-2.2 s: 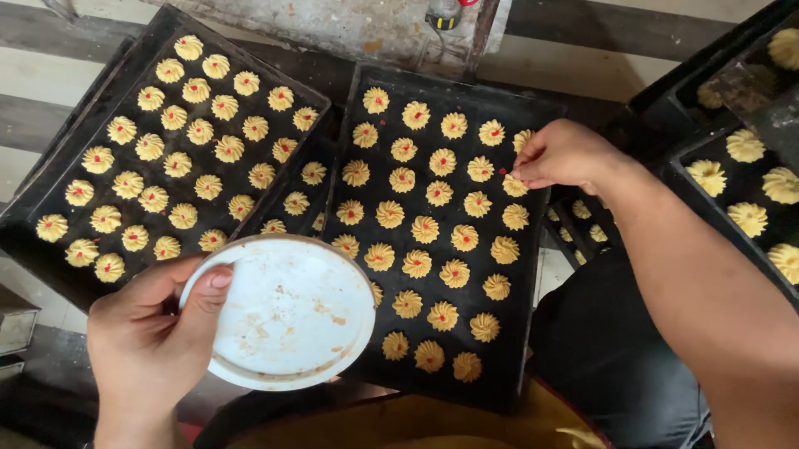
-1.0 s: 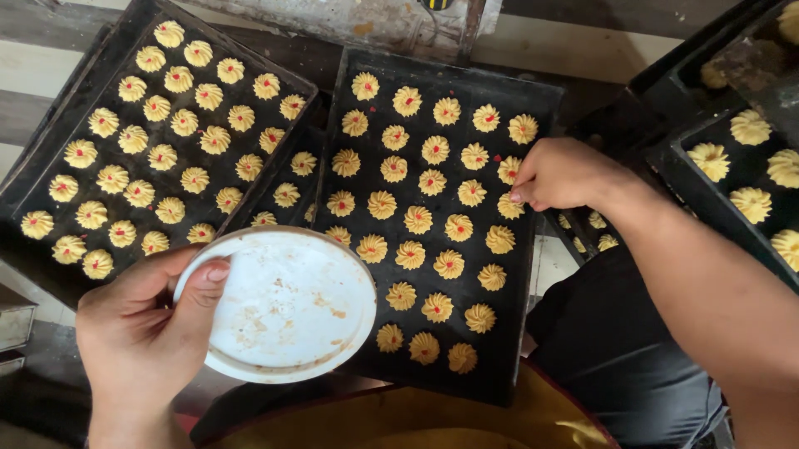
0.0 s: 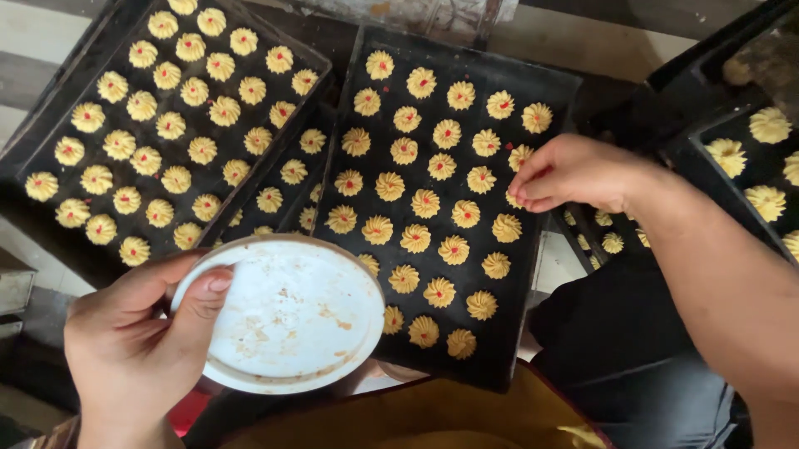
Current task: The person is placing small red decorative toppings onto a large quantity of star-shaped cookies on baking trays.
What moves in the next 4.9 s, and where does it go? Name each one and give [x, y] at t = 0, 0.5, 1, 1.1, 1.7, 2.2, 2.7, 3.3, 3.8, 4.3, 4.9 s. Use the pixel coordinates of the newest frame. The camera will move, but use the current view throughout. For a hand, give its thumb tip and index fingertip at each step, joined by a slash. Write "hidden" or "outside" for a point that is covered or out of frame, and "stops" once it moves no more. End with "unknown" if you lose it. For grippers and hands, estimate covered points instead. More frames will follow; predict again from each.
white plastic lid: [278, 313] [222, 380] [266, 343] [178, 397] [272, 324] [266, 305] [271, 317] [274, 314] [272, 314] [270, 315] [264, 306]
bunch of small red toppings: hidden hidden [515, 220] [514, 229] [516, 228] [520, 236] [523, 226] [501, 284] [494, 291] [494, 286] [472, 324]
left hand: [222, 276]/[206, 255] [145, 310]/[154, 289] [186, 302]/[177, 284] [153, 346]/[177, 307] [211, 290]/[192, 272] [216, 276]/[199, 258] [206, 281]/[188, 261] [216, 278]/[199, 265] [219, 277]/[198, 265] [217, 279]/[200, 271] [209, 277]/[197, 271]
right hand: [521, 195]/[512, 195] [521, 211]/[519, 206] [511, 247]/[503, 245] [503, 251]/[503, 249] [509, 255]/[512, 247] [515, 258]/[512, 251] [508, 254]/[516, 244] [490, 304]/[484, 299] [494, 304]/[494, 302] [484, 313]/[477, 310] [468, 340]/[462, 337]

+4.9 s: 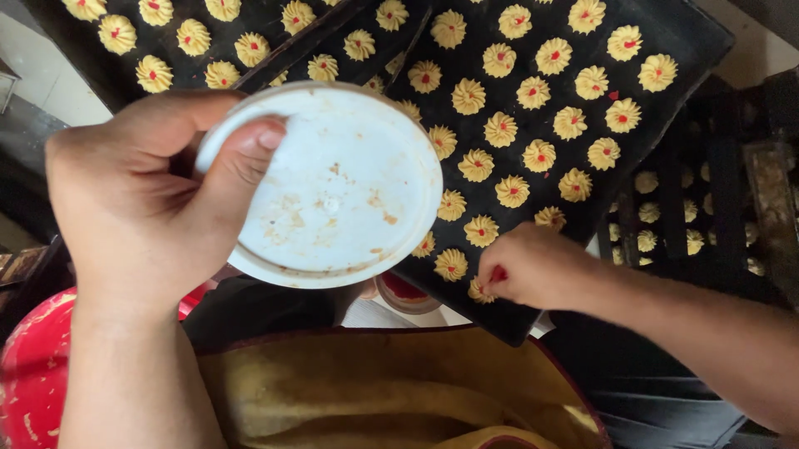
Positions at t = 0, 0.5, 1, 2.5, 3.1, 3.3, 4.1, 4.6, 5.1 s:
white plastic lid: [320, 185] [387, 193] [279, 62] [246, 165] [283, 152] [166, 244] [298, 133] [404, 152] [393, 129]
bunch of small red toppings: [497, 274] [556, 178] outside outside hidden hidden hidden [401, 93] [375, 134]
left hand: [263, 126]/[250, 113] [342, 136]/[335, 138] [179, 48]/[188, 55] [118, 72]/[154, 110] [166, 66]/[195, 94] [149, 82]/[201, 105] [206, 61]/[226, 90] [330, 119]/[348, 144] [318, 126]/[346, 133]
right hand: [488, 289]/[482, 285] [545, 191]/[521, 189] outside outside outside outside outside [384, 117]/[382, 114] [400, 117]/[355, 116]

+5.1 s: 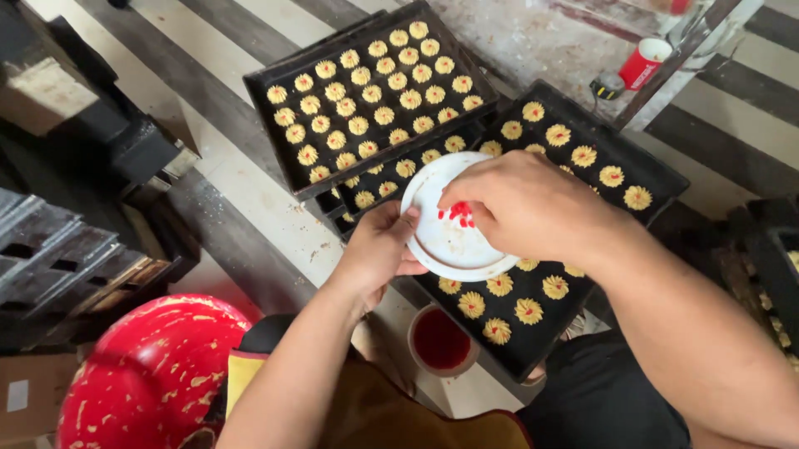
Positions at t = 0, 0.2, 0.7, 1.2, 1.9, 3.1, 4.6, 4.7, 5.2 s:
white plastic lid: [463, 218] [458, 207] [341, 195] [341, 194] [358, 195] [375, 204] [406, 223] [401, 222] [394, 222]
bunch of small red toppings: [458, 213] [451, 203] [345, 190] [346, 192] [359, 193] [380, 200] [408, 227] [406, 225] [399, 224]
left hand: [413, 204]/[428, 214] [405, 200]/[419, 209] [280, 175]/[290, 155] [278, 177]/[289, 156] [293, 176]/[303, 154] [318, 177]/[333, 157] [353, 186]/[368, 168] [349, 184]/[363, 165] [339, 186]/[351, 166]
right hand: [477, 206]/[448, 200] [480, 197]/[466, 194] [507, 249]/[463, 234] [490, 252]/[455, 218] [449, 265]/[438, 237] [499, 284]/[495, 216] [578, 305]/[588, 254] [587, 299]/[603, 247] [547, 267]/[576, 215]

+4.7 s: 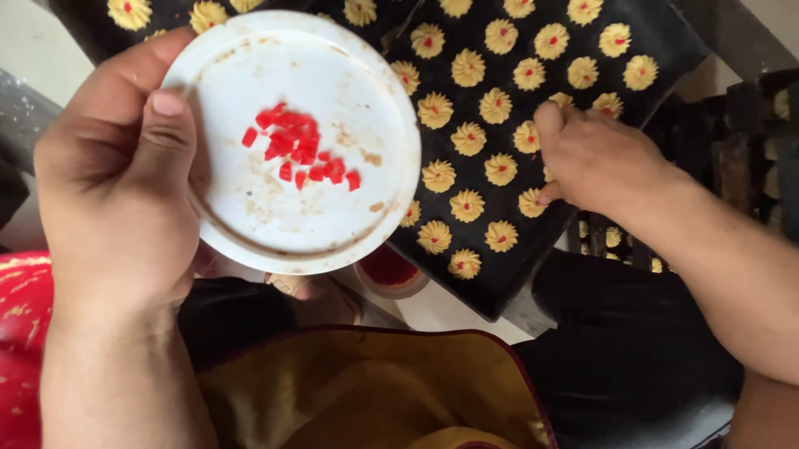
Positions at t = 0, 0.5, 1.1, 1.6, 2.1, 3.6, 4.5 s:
white plastic lid: [288, 142] [279, 142] [245, 136] [252, 141] [254, 153] [272, 148] [282, 156]
bunch of small red toppings: [298, 146] [288, 143] [257, 138] [259, 141] [260, 148] [277, 143] [292, 152]
left hand: [170, 85]/[192, 43] [156, 90]/[175, 47] [101, 84]/[125, 38] [110, 92]/[134, 46] [108, 98]/[131, 56] [137, 79]/[156, 34] [165, 86]/[173, 37]
right hand: [541, 200]/[562, 136] [498, 167]/[532, 96] [520, 159]/[471, 144] [477, 110]/[476, 67] [438, 80]/[440, 27] [566, 82]/[602, 24] [610, 94]/[664, 46]

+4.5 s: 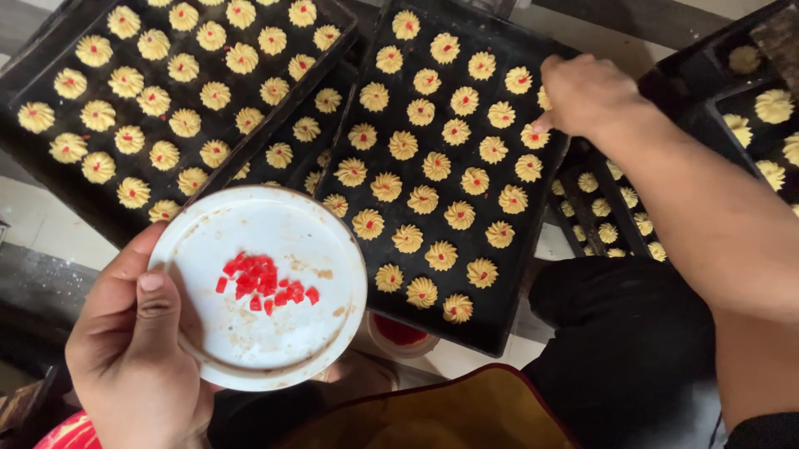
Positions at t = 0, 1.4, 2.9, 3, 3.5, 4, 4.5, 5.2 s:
white plastic lid: [256, 288] [266, 293] [323, 254] [341, 253] [271, 221] [70, 181] [1, 188] [110, 161]
black tray of red-topped cookies: [442, 168] [442, 168] [442, 168] [442, 168] [442, 168] [435, 166] [316, 32] [219, 65]
bunch of small red toppings: [263, 282] [272, 285] [327, 244] [344, 247] [272, 212] [61, 176] outside [100, 154]
left hand: [156, 271]/[157, 233] [165, 274]/[170, 235] [247, 228]/[256, 204] [266, 227]/[277, 204] [185, 238]/[184, 207] [67, 239]/[56, 237] [37, 244]/[16, 246] [48, 215]/[64, 196]
right hand: [533, 135]/[562, 85] [528, 112]/[498, 66] [369, 236]/[354, 228] [356, 268]/[327, 264] [519, 189]/[577, 157] [519, 237]/[514, 228] [458, 55]/[444, 46] [307, 9]/outside

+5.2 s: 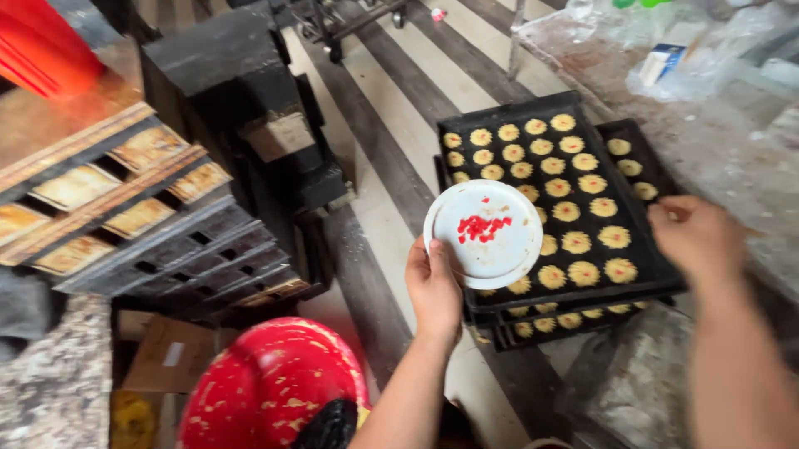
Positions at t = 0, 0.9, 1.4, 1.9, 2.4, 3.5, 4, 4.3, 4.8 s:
white plastic lid: [483, 234] [693, 363] [678, 356] [659, 345] [566, 292] [510, 295] [515, 305] [526, 309] [554, 327]
black tray of red-topped cookies: [549, 200] [483, 178] stops
black tray of plain cookies: outside outside outside outside outside outside outside [726, 422] [725, 423]
bunch of small red toppings: [482, 228] [594, 328] [657, 384] hidden hidden hidden hidden hidden hidden
left hand: [435, 241]/[444, 234] [658, 395]/[683, 348] [641, 374]/[640, 370] [630, 321]/[637, 321] [535, 278]/[544, 268] [481, 310]/[480, 275] [483, 320]/[488, 286] [493, 323]/[497, 291] [521, 341]/[526, 301]
right hand: [654, 210]/[667, 205] [644, 339]/[624, 301] [699, 380]/[692, 362] outside outside outside outside outside outside

